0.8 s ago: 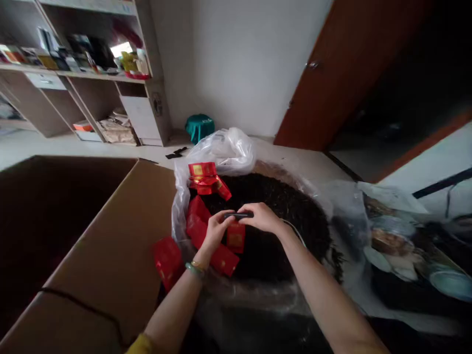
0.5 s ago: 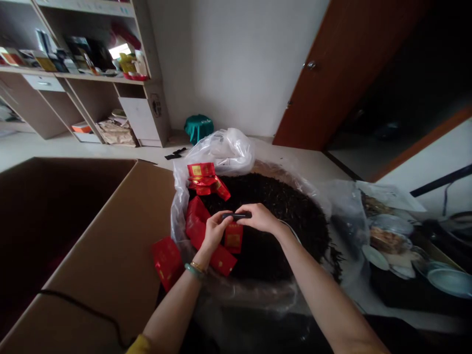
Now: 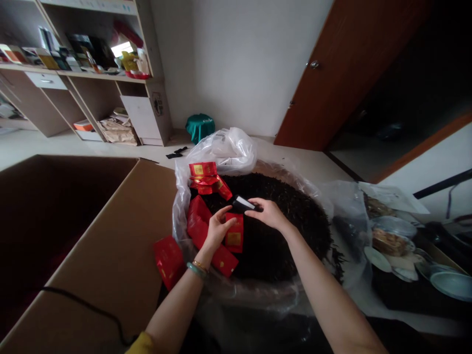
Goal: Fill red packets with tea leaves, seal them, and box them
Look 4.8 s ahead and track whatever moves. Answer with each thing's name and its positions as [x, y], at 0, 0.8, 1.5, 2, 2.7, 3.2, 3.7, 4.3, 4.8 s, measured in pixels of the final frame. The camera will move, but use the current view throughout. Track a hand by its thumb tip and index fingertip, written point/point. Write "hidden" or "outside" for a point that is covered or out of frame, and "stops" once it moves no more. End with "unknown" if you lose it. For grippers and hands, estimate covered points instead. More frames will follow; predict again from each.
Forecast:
black corded heat sealer: [249, 206] [272, 223] stops
red foil tea packet: [234, 233] [231, 189] [204, 183] stops
red foil tea packet: [223, 261] [223, 261] [222, 260] [239, 227] [237, 235] [234, 235] [233, 235] [235, 237] [240, 220]
left hand: [237, 218]/[233, 208] [215, 206]/[216, 200] [216, 207]/[216, 200] [226, 214]/[216, 201] [237, 217]/[234, 223] [233, 215]/[232, 222] [234, 216]/[231, 224] [235, 219]/[237, 223] [237, 218]/[237, 220]
right hand: [246, 213]/[245, 202] [246, 183]/[245, 185] [227, 263]/[224, 252] [250, 223]/[249, 225] [239, 214]/[229, 205] [239, 223]/[234, 208] [242, 224]/[237, 211] [240, 220]/[234, 214] [248, 216]/[247, 219]

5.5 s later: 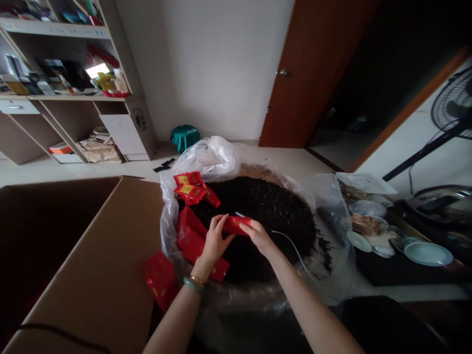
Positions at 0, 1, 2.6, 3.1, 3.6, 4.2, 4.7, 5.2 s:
red foil tea packet: [235, 225] [228, 231] [219, 222] stops
handful of dark tea leaves: hidden hidden hidden [238, 207] [224, 210] [216, 210] hidden hidden
left hand: [232, 232]/[229, 214] [232, 232]/[231, 221] [224, 224]/[215, 214] [224, 225]/[213, 213] [223, 226]/[212, 214] [223, 227]/[213, 215] [221, 226]/[214, 214] [225, 225]/[216, 213]

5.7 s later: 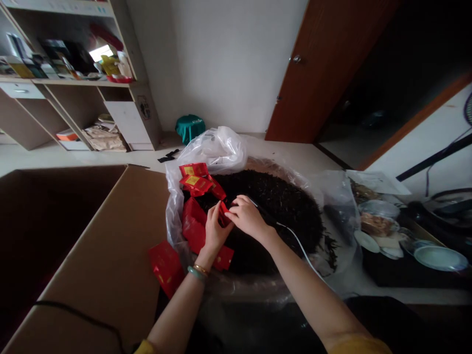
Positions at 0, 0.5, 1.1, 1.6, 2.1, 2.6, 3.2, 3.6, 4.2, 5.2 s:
red foil tea packet: [223, 214] [233, 211] [233, 222] [229, 215] [221, 216] [222, 218] [227, 218] [227, 219] [224, 216] [225, 215]
pinch of dark tea leaves: hidden hidden hidden hidden hidden hidden hidden [245, 227] [239, 204] [232, 202]
left hand: [230, 220]/[221, 201] [238, 223]/[237, 222] [241, 226]/[235, 218] [241, 228]/[223, 202] [226, 219]/[220, 206] [230, 222]/[225, 210] [233, 221]/[227, 209] [232, 220]/[227, 209] [229, 217]/[223, 207] [230, 218]/[223, 205]
right hand: [225, 214]/[227, 216] [229, 201]/[236, 207] [226, 211]/[231, 215] [228, 211]/[235, 217] [221, 214]/[223, 219] [222, 217]/[220, 218] [242, 245]/[234, 227] [246, 231]/[239, 227] [245, 204]/[240, 204] [236, 200]/[231, 199]

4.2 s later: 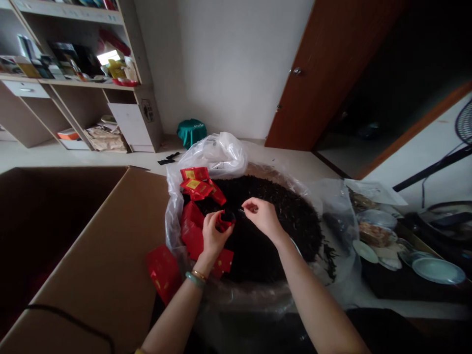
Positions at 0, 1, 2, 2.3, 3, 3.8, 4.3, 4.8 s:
black corded heat sealer: [261, 215] [261, 215] [261, 215] [261, 215] [255, 216] [237, 215] stops
red foil tea packet: [225, 221] [225, 221] [229, 228] [231, 236] [225, 230] [228, 234] stops
left hand: [230, 223]/[224, 212] [230, 224]/[223, 210] [224, 217]/[225, 217] [229, 220]/[228, 220] [234, 222]/[231, 219] [238, 226]/[235, 225] [238, 227]/[234, 224] [236, 225]/[233, 220]
right hand: [246, 210]/[241, 209] [237, 205]/[233, 205] [233, 219]/[231, 215] [231, 219]/[231, 219] [256, 223]/[255, 209] [239, 221]/[234, 213] stops

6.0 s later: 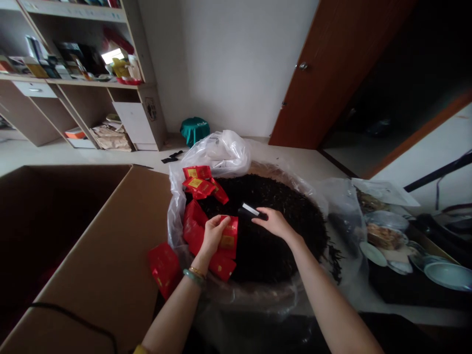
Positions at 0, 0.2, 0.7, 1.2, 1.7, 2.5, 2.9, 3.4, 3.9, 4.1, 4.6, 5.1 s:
black corded heat sealer: [254, 212] [256, 222] [261, 225] stops
red foil tea packet: [228, 236] [230, 236] [236, 217] [226, 180] [228, 193] stops
red foil tea packet: [222, 265] [222, 265] [222, 265] [222, 265] [222, 261] [237, 237] [234, 238] [237, 241] [239, 223] [239, 227] [238, 226] [240, 223]
left hand: [232, 218]/[231, 221] [230, 216]/[228, 226] [214, 210]/[224, 207] [212, 210]/[213, 202] [211, 212]/[211, 202] [236, 225]/[237, 226] [234, 224]/[235, 215] [235, 228]/[238, 222] [231, 219]/[229, 220] [226, 215]/[228, 221] [223, 213]/[228, 213] [234, 227]/[228, 206]
right hand: [252, 221]/[253, 210] [256, 223]/[255, 216] [243, 199]/[243, 203] [230, 188]/[231, 180] [227, 256]/[222, 251] [243, 226]/[239, 211] [241, 229]/[239, 215] [239, 226]/[238, 224] [247, 226]/[245, 221] [246, 224]/[240, 223] [242, 224]/[235, 220] [250, 215]/[234, 220]

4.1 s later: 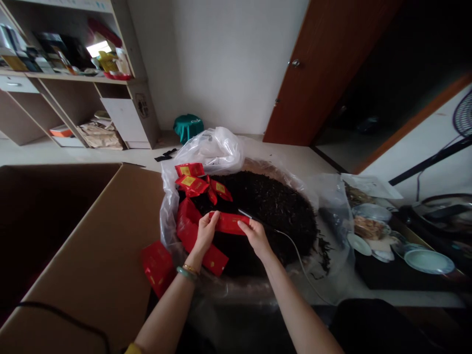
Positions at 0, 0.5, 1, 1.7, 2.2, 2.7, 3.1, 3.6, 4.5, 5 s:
red foil tea packet: [230, 223] [230, 222] [232, 219] [227, 222] [221, 217] stops
handful of dark tea leaves: hidden hidden hidden hidden hidden hidden [229, 236] [246, 208] [225, 211] hidden
left hand: [219, 212]/[221, 218] [216, 210]/[221, 210] [227, 224]/[221, 203] [228, 227]/[230, 211] [225, 220]/[221, 207] [225, 220]/[220, 206] [224, 220]/[219, 205] [225, 222]/[220, 206] [225, 221]/[220, 208] [225, 222]/[219, 205]
right hand: [238, 220]/[233, 219] [234, 220]/[228, 217] [242, 211]/[226, 217] [231, 208]/[222, 226] [246, 226]/[241, 228] [231, 243]/[230, 218] [233, 245]/[227, 230] [240, 212]/[237, 207] [227, 213]/[216, 207] [224, 214]/[223, 215]

